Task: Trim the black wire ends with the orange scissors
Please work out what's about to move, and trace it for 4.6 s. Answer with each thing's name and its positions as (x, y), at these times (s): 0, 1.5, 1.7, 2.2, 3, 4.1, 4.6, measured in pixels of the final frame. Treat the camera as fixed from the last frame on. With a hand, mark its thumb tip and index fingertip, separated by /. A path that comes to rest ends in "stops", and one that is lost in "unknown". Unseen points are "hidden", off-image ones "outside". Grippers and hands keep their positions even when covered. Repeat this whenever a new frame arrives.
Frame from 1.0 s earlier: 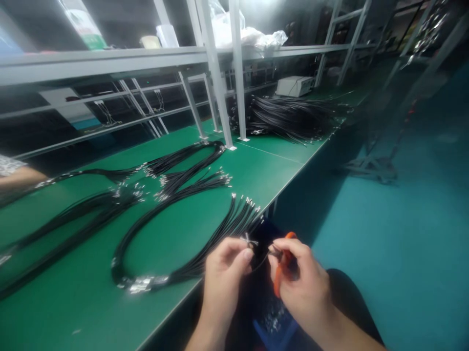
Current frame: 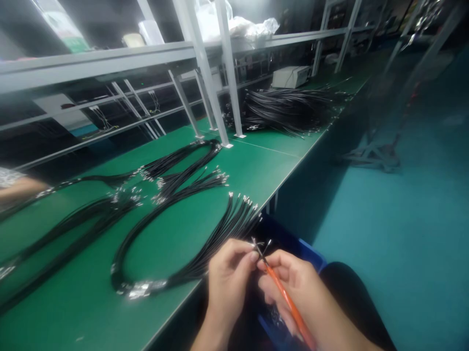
orange-handled scissors: (284, 292) (290, 266) (282, 256) (289, 262) (287, 271) (302, 248) (316, 239)
black wire: (254, 248) (263, 246) (264, 247) (258, 247) (253, 249) hidden hidden
black wire: hidden hidden hidden hidden hidden (229, 248) (263, 239)
left hand: (255, 254)/(255, 254) (260, 251)/(261, 253) (262, 253)/(264, 258) (258, 252)/(258, 256) (253, 254)/(251, 258) (238, 255)/(243, 259) (257, 253)/(259, 246)
right hand: (252, 275)/(258, 274) (269, 257)/(276, 242) (267, 245)/(274, 233) (268, 257)/(273, 240) (272, 281)/(263, 274) (280, 242)/(282, 230) (294, 230)/(297, 220)

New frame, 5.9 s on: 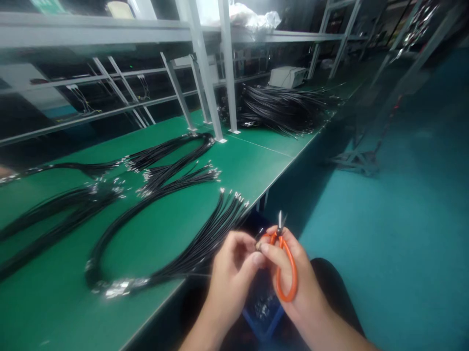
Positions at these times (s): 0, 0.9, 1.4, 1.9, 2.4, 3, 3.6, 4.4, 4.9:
orange-handled scissors: (283, 253) (277, 247) (273, 246) (272, 249) (272, 248) (272, 245) (271, 251) (263, 255) (264, 285)
black wire: (258, 242) (249, 244) (243, 238) (247, 241) (247, 242) (246, 242) (242, 244) (238, 244) (235, 244)
left hand: (263, 253)/(259, 252) (244, 241)/(244, 245) (233, 235)/(242, 232) (245, 236)/(244, 244) (237, 246)/(252, 239) (246, 249)/(249, 252) (244, 249)/(242, 253) (239, 248)/(237, 253) (236, 249)/(235, 250)
right hand: (262, 242)/(269, 233) (257, 241)/(262, 232) (252, 238)/(258, 228) (251, 241)/(256, 231) (251, 240)/(255, 230) (251, 236)/(256, 230) (251, 238)/(264, 229) (255, 251)/(252, 245) (239, 286)/(246, 271)

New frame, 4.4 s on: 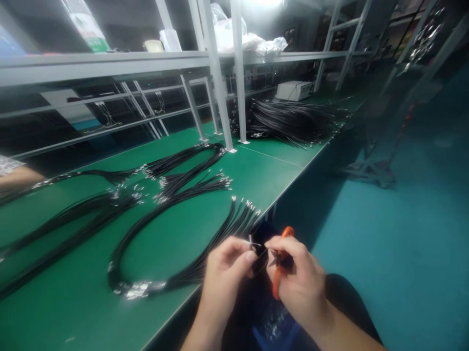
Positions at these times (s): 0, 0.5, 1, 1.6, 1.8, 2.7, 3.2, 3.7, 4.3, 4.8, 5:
orange-handled scissors: (281, 260) (282, 292) (285, 292) (292, 295) (288, 296) (292, 295) (294, 287) (315, 266) (320, 247) (313, 259) (309, 255)
black wire: (256, 249) (252, 249) (257, 249) (256, 248) (257, 248) (264, 246) (265, 247) (230, 282) hidden hidden hidden
black wire: hidden hidden hidden hidden hidden hidden hidden hidden (236, 254) (277, 243) (280, 251)
left hand: (257, 252)/(254, 257) (253, 254)/(252, 254) (260, 255)/(258, 256) (256, 253)/(255, 251) (255, 253)/(257, 253) (258, 251)/(262, 252) (258, 255)/(264, 253) (274, 282)/(272, 283) (237, 268)/(242, 269) (275, 248)/(280, 244) (279, 259)/(277, 263)
right hand: (272, 257)/(270, 250) (257, 291)/(263, 277) (255, 281)/(268, 271) (263, 290)/(275, 283) (262, 294)/(272, 285) (268, 298)/(277, 286) (266, 282)/(277, 278) (288, 252)/(301, 244) (296, 233)/(306, 229) (292, 247)/(300, 234) (286, 245)/(296, 231)

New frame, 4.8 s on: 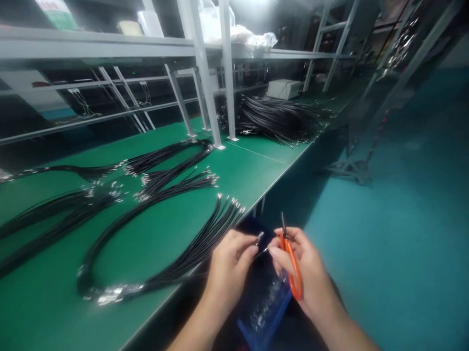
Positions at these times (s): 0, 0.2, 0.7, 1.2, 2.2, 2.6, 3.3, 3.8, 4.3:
orange-handled scissors: (289, 255) (286, 252) (278, 252) (273, 253) (269, 254) (266, 252) (261, 245) (257, 255) (258, 259)
black wire: (257, 241) (259, 248) (254, 249) (251, 253) (245, 250) (242, 247) (240, 246) (239, 243) (234, 245)
left hand: (256, 246)/(261, 242) (259, 256)/(257, 260) (255, 258)/(259, 262) (252, 257)/(253, 263) (242, 247)/(240, 253) (231, 246)/(240, 243) (242, 251)/(243, 254) (240, 249)/(239, 255) (233, 247)/(236, 248)
right hand: (270, 245)/(279, 232) (264, 243)/(275, 229) (259, 240)/(270, 230) (257, 245)/(263, 237) (250, 246)/(256, 238) (248, 243)/(254, 236) (242, 233)/(255, 224) (247, 245)/(254, 231) (251, 258)/(252, 246)

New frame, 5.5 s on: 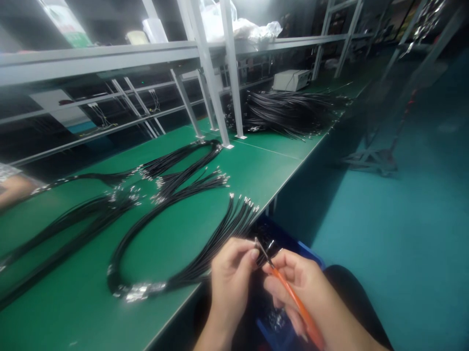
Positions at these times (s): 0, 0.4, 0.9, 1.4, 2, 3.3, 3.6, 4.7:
orange-handled scissors: (289, 291) (289, 297) (289, 292) (309, 266) (313, 245) (286, 259) (289, 257) (287, 252)
black wire: (256, 248) (257, 246) (259, 245) (239, 278) hidden hidden hidden hidden
black wire: hidden hidden hidden hidden (253, 231) (267, 246) (264, 248) (262, 246)
left hand: (256, 250)/(259, 252) (255, 250)/(258, 249) (257, 249)/(261, 250) (275, 269)/(277, 270) (249, 247)/(251, 241) (271, 250)/(267, 254) (264, 249)/(267, 254) (252, 247)/(259, 241)
right hand: (259, 276)/(267, 276) (259, 287)/(265, 279) (261, 282)/(268, 278) (282, 252)/(290, 241) (293, 233)/(297, 223) (264, 249)/(275, 236) (268, 248)/(272, 237) (268, 244)/(271, 233)

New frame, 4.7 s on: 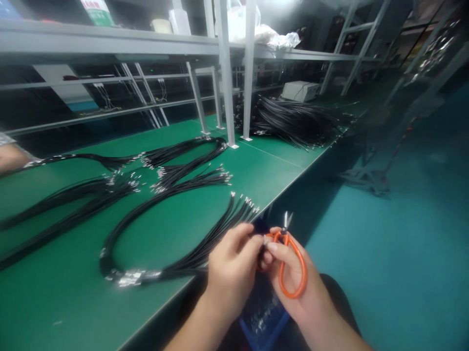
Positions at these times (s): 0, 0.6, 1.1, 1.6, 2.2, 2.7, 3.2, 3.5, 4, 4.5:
orange-handled scissors: (287, 253) (283, 247) (276, 259) (280, 255) (279, 286) (278, 286) (283, 288) (281, 290) (281, 288) (294, 266)
black wire: (263, 244) (259, 242) (256, 241) (252, 241) (253, 243) (255, 243) (253, 241) (256, 243) (257, 242) (263, 244)
left hand: (253, 244)/(260, 239) (259, 250)/(259, 253) (259, 248)/(256, 254) (253, 247)/(252, 249) (252, 248)/(252, 248) (254, 248)/(254, 249) (253, 246)/(252, 245) (253, 248)/(256, 250) (254, 247)/(257, 249) (258, 250)/(259, 253)
right hand: (269, 243)/(272, 233) (267, 233)/(275, 226) (262, 245)/(270, 231) (271, 252)/(275, 238) (250, 278)/(255, 270) (251, 276)/(256, 269) (256, 286)/(262, 278) (255, 281)/(261, 273) (256, 280)/(263, 276) (270, 252)/(281, 242)

